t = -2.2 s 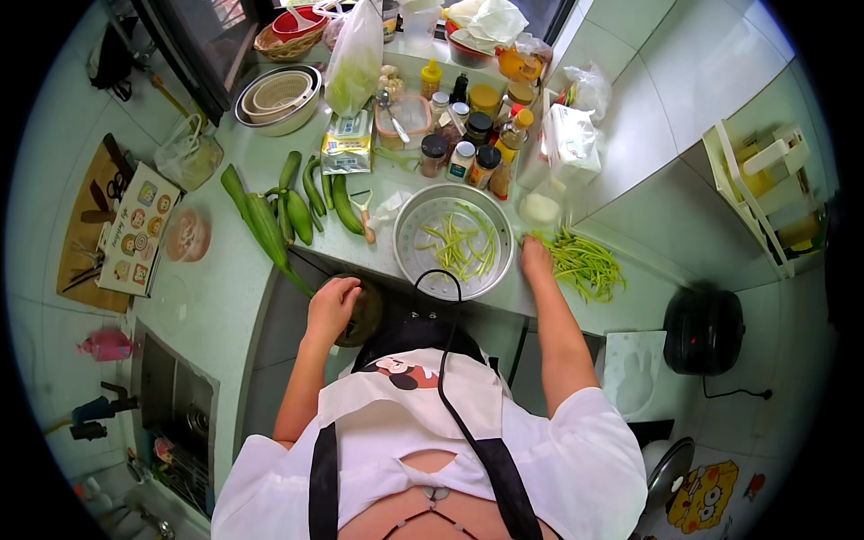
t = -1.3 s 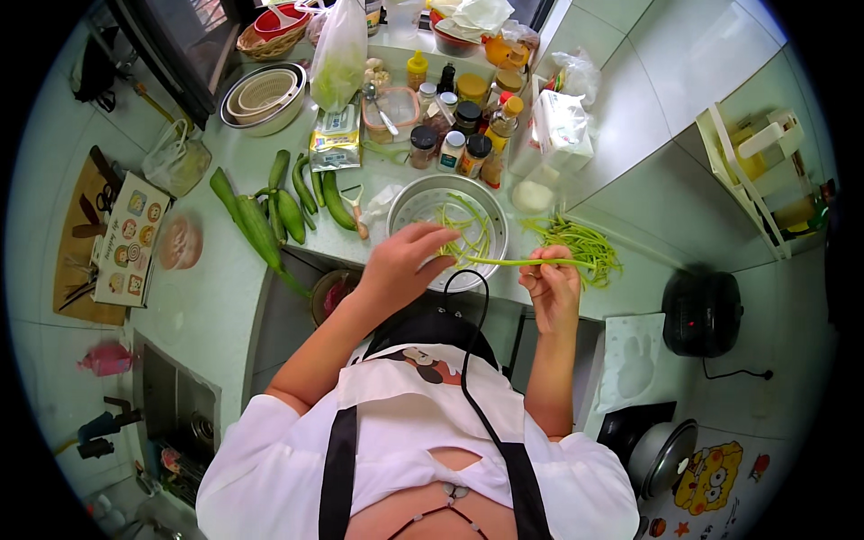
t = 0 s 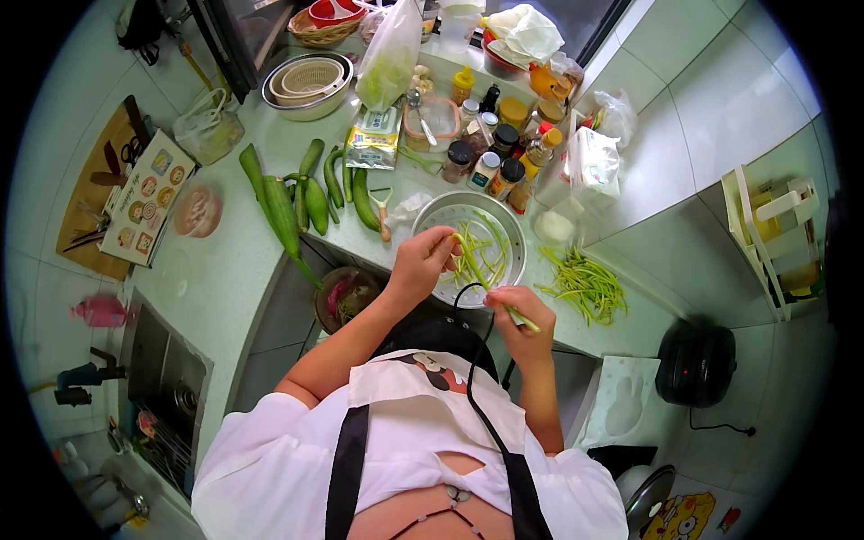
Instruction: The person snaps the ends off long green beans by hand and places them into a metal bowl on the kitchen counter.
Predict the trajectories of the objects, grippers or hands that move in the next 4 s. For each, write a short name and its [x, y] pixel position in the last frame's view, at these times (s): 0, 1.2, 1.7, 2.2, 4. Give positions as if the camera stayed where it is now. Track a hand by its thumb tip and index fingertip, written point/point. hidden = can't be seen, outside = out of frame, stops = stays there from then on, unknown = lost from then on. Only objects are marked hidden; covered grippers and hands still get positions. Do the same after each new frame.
long green bean: [489, 288] [492, 295] [509, 289] [501, 282] [456, 272]
left hand: [453, 241]/[457, 239] [453, 262]/[462, 254] [463, 266]/[466, 261] [460, 285]/[458, 278] [432, 242]/[440, 235]
right hand: [498, 303]/[494, 294] [502, 300]/[498, 292] [520, 294]/[515, 287] [515, 287]/[513, 279] [471, 298]/[471, 293]

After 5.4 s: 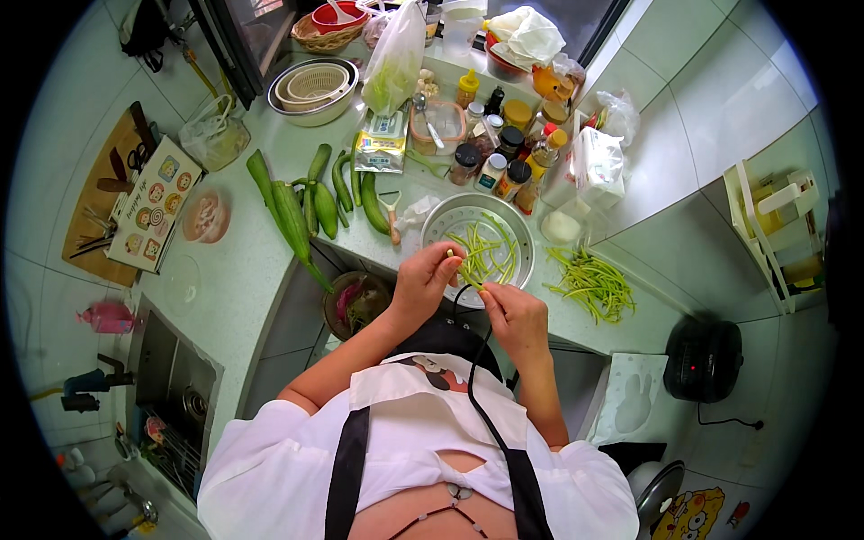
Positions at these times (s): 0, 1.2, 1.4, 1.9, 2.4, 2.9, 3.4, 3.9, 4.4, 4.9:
long green bean: [470, 277] [478, 265] [472, 263] [467, 262] [465, 265] [492, 262] [488, 253] hidden hidden hidden
long green bean: hidden hidden hidden hidden hidden hidden hidden hidden [567, 255] [519, 242]
left hand: [458, 259]/[460, 254] [453, 253]/[465, 246] [453, 253]/[461, 235] [457, 253]/[466, 241] [451, 259]/[455, 262] [455, 292]/[451, 284] [348, 299]/[339, 291] [374, 292]/[368, 285] [381, 288]/[377, 280] [446, 263]/[451, 253]
right hand: [484, 294]/[488, 289] [494, 285]/[497, 275] [488, 283]/[491, 274] [483, 281]/[485, 272] [482, 283]/[486, 274] [498, 274]/[503, 271] [502, 268]/[507, 257] [551, 294]/[553, 287] [565, 256]/[567, 253] [577, 256]/[575, 249]

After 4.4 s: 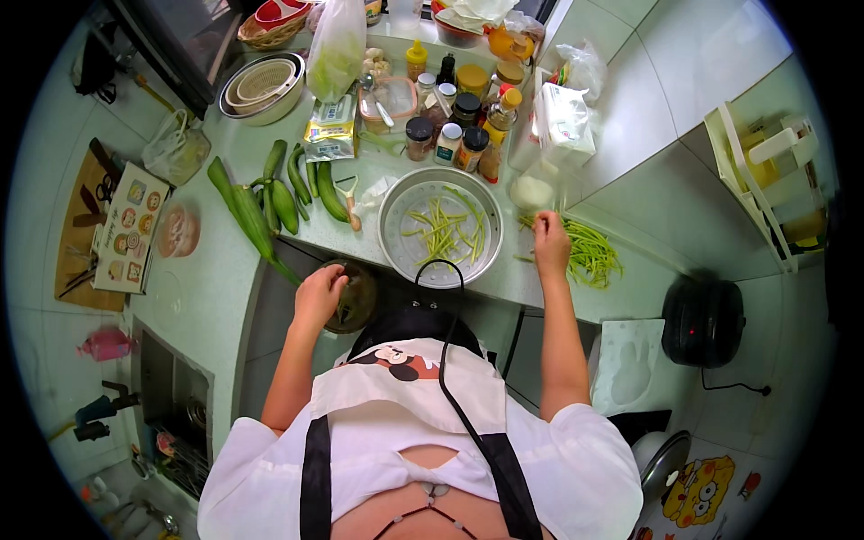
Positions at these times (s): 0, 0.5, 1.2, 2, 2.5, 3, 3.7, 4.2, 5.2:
long green bean: [540, 221] [477, 215] [432, 234] [421, 274] [428, 269] [436, 252] [447, 245] [446, 243] [421, 269]
left hand: [345, 278]/[341, 270] [400, 246]/[405, 235] [381, 228]/[381, 217] [396, 244]/[408, 204] [406, 257]/[416, 209] [406, 239]/[415, 229] [392, 239]/[395, 221] [395, 246]/[400, 234] [403, 253]/[400, 226]
right hand: [538, 222]/[541, 219] [543, 224]/[540, 216] [482, 260]/[479, 257] [471, 270]/[473, 268] [481, 263]/[480, 264] [483, 261]/[485, 261] [496, 260]/[492, 268] [495, 262]/[490, 269] [463, 277]/[470, 273]

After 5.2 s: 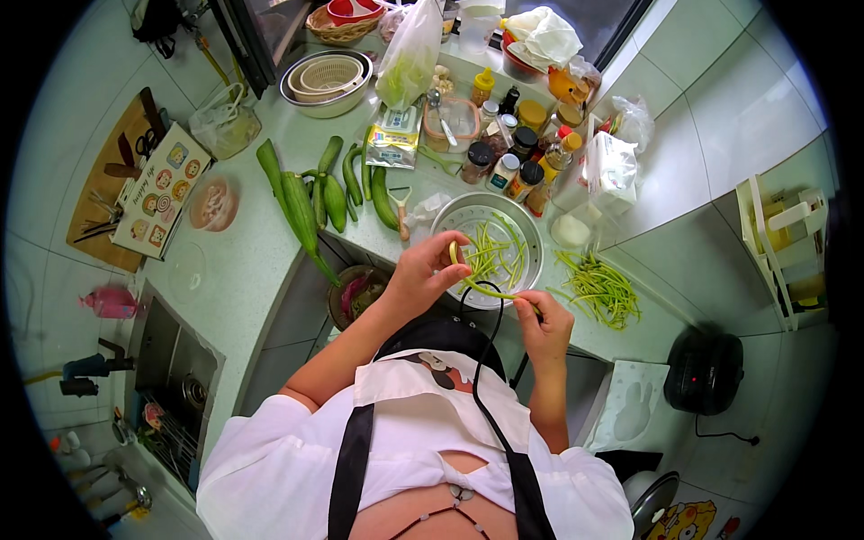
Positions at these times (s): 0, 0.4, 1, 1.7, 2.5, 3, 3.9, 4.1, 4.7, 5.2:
long green bean: [478, 286] [483, 280] [560, 248] [544, 259] [511, 272] [487, 279] [501, 279] [498, 280] [496, 281] [489, 287]
left hand: [465, 269]/[464, 243] [467, 265]/[457, 264] [418, 279]/[404, 279] [392, 277]/[388, 274] [462, 261]/[463, 263] [459, 254]/[468, 241] [458, 255]/[465, 238] [459, 262]/[460, 251] [473, 266]/[469, 263] [473, 272]/[461, 274]
right hand: [515, 300]/[521, 297] [513, 298]/[520, 296] [546, 263]/[535, 268] [517, 272]/[511, 267] [521, 276]/[515, 272] [493, 291]/[491, 281] [506, 281]/[503, 273] [500, 286]/[498, 277] [494, 290]/[498, 281] [485, 297]/[485, 290]

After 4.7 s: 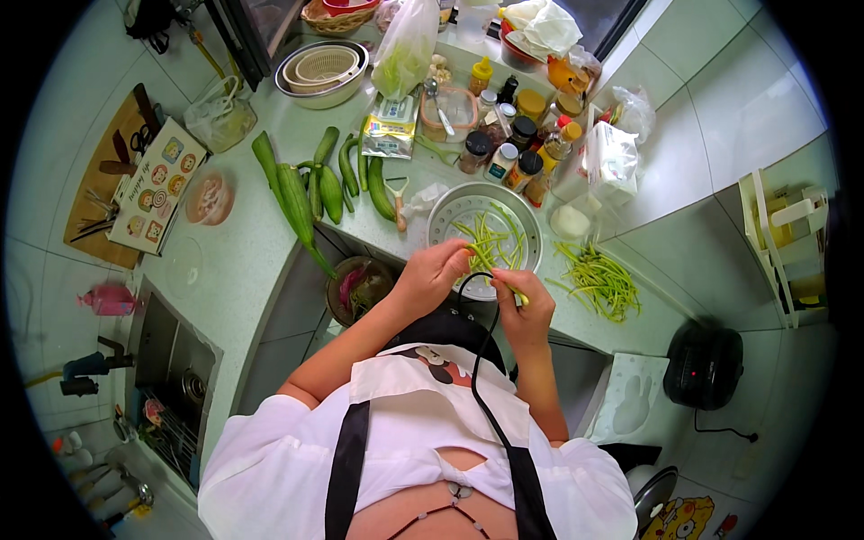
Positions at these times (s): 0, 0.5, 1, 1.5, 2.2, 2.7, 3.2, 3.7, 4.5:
long green bean: hidden hidden hidden hidden hidden [558, 280] [520, 260] [528, 242] [529, 259]
left hand: [470, 258]/[467, 254] [471, 263]/[459, 266] [476, 282]/[462, 279] [393, 262]/[390, 260] [341, 284]/[333, 274] [382, 273]/[377, 267] [466, 268]/[466, 256] [477, 265]/[477, 259] [474, 258]/[477, 248]
right hand: [492, 282]/[496, 273] [483, 289]/[483, 283] [496, 279]/[500, 269] [500, 268]/[507, 266] [556, 289]/[558, 287] [555, 285]/[557, 283] [533, 266]/[540, 261] [531, 266]/[533, 265] [537, 262]/[532, 259]

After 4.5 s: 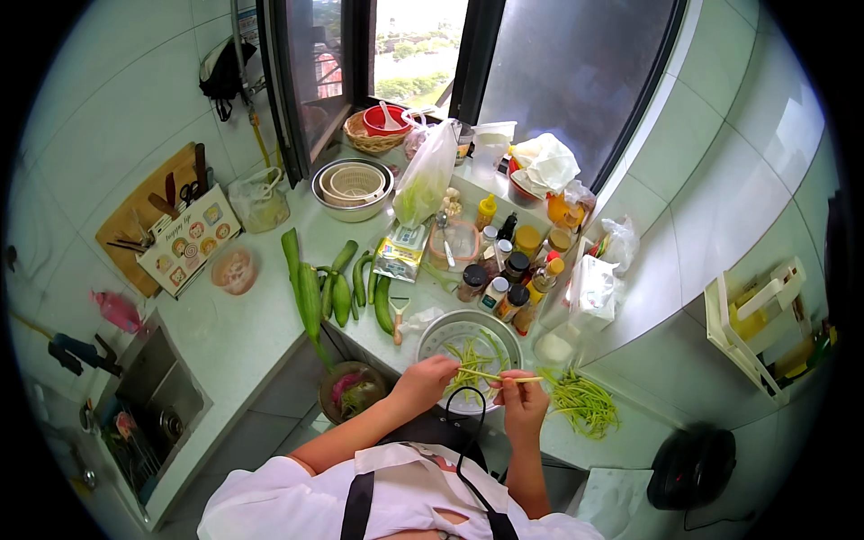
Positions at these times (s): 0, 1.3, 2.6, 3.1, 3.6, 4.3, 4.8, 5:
long green bean: [499, 378] [492, 371] [506, 344] [478, 353] [480, 369] [476, 380] [484, 370] [476, 385]
left hand: [453, 374]/[457, 366] [475, 344]/[486, 336] [459, 370]/[468, 364] [458, 332]/[468, 331] [477, 347]/[486, 341] [467, 359]/[472, 353] [454, 384]/[468, 377] [445, 392]/[461, 388]
right hand: [505, 380]/[501, 377] [498, 383]/[498, 374] [518, 345]/[515, 337] [490, 376]/[487, 368] [491, 385]/[489, 381] [479, 392]/[485, 384] [502, 383]/[502, 383] [489, 381]/[491, 381]

